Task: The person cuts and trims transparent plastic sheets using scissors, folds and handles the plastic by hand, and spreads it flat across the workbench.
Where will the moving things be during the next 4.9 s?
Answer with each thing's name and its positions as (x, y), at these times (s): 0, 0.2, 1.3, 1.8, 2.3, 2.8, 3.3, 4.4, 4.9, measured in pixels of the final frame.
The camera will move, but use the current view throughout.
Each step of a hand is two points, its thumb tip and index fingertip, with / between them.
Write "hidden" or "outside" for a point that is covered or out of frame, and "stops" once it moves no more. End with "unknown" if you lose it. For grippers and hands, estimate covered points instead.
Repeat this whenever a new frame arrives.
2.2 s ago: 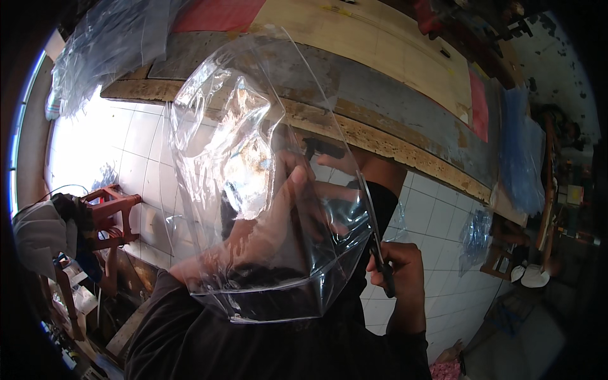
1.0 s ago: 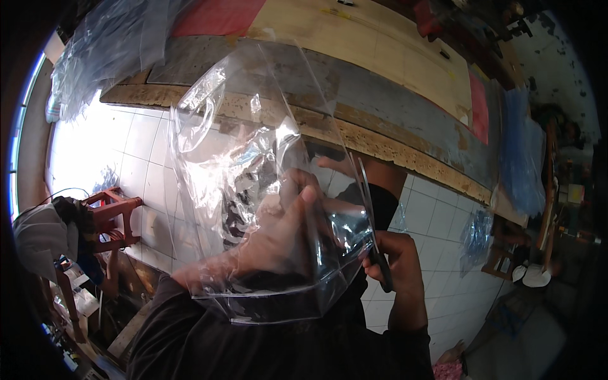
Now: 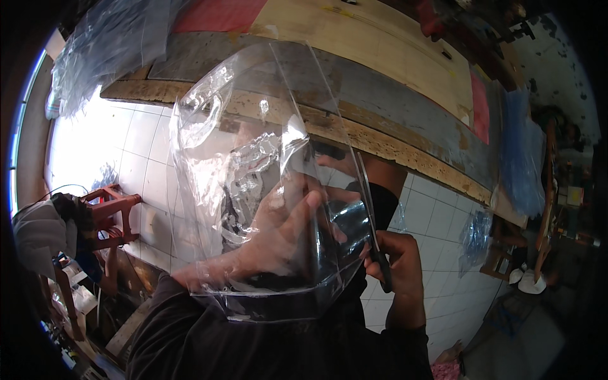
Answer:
clear plastic bag: (269, 186) (268, 185) (270, 184) (265, 181) (266, 177) (276, 173) (283, 178) (320, 177) (328, 171)
black-handled scissors: (372, 233) (373, 232) (384, 222) (448, 175) (458, 149) stops
left hand: (317, 192)/(328, 179) (320, 191)/(330, 174) (316, 193)/(331, 183) (314, 192)/(330, 173) (312, 197)/(331, 171) (325, 206)/(342, 184) (331, 213)/(348, 193) (191, 162)/(236, 130) (290, 167)/(264, 117)
right hand: (356, 273)/(366, 257) (356, 272)/(368, 259) (361, 265)/(376, 239) (442, 192)/(465, 180) (466, 172)/(470, 157) (353, 181)/(355, 167) (373, 181)/(360, 175) (387, 216)/(389, 203) (378, 217)/(383, 211)

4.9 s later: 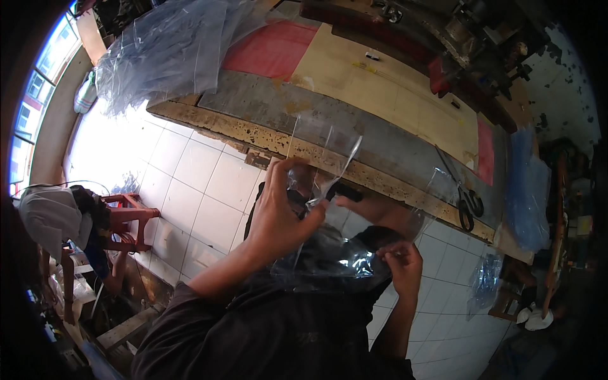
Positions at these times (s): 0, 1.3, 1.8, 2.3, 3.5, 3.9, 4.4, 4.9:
clear plastic bag: (347, 209) (390, 220) (389, 214) (388, 209) (389, 197) (390, 194) (392, 196) hidden
black-handled scissors: (461, 189) (461, 189) (461, 189) (456, 175) (499, 162) (435, 124) (444, 123) (432, 120)
left hand: (316, 202)/(298, 158) (352, 193)/(342, 180) (338, 203)/(331, 176) (365, 178)/(387, 149) (366, 182)/(390, 148) (371, 186)/(378, 154) (371, 184)/(376, 157) unknown
right hand: (388, 254)/(393, 248) (366, 218)/(381, 185) (369, 192)/(381, 157) (445, 181)/(451, 162) (496, 164)/(495, 155) (440, 119)/(423, 123) (459, 114)/(433, 134) (447, 124)/(428, 142)

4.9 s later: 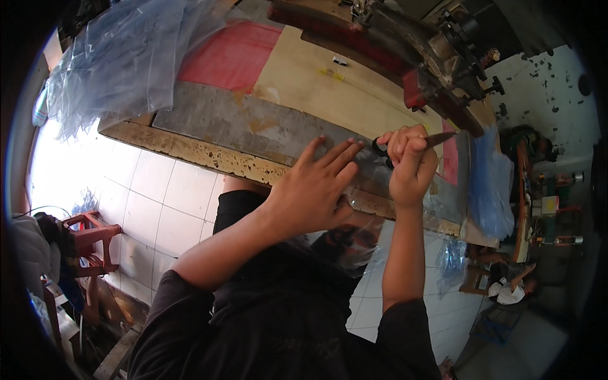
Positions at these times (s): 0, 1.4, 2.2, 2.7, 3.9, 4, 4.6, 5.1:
black-handled scissors: (410, 145) (406, 184) (401, 191) (401, 194) (414, 136) (401, 147) (457, 174) (442, 171)
right hand: (425, 148)/(402, 160) (432, 161)/(400, 178) (421, 186)/(385, 196) (420, 183)/(386, 199) (418, 127)/(394, 143) (414, 136)/(389, 151) (463, 169)/(456, 167) (437, 171)/(444, 164)

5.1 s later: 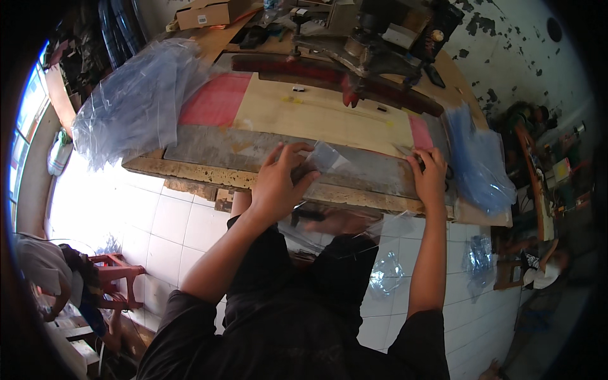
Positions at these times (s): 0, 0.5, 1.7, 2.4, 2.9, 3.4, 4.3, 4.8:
clear plastic bag: (347, 204) (363, 178) (403, 188) (497, 153) (488, 168) (494, 174) hidden hidden
black-handled scissors: (416, 159) (424, 168) stops
left hand: (316, 178)/(306, 146) (307, 131)/(302, 114) (336, 244)/(336, 208) (309, 187)/(311, 175) (311, 188)/(314, 173) (310, 191)/(313, 179) (318, 197)/(320, 182) (319, 198)/(319, 182)
right hand: (411, 159)/(417, 152) (431, 211)/(418, 187) (457, 202)/(456, 199) (509, 145)/(507, 152) (500, 156)/(503, 163) (475, 173)/(478, 166) (403, 204)/(408, 188) (299, 250)/(300, 242)

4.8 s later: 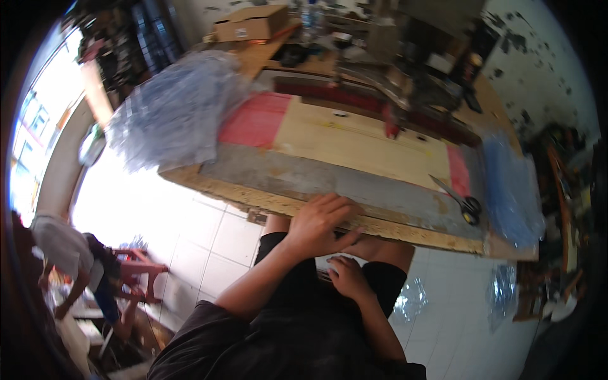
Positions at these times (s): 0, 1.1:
left hand: (354, 225)/(356, 210) (179, 96)/(173, 92)
right hand: (328, 271)/(330, 263) (315, 262)/(318, 258)

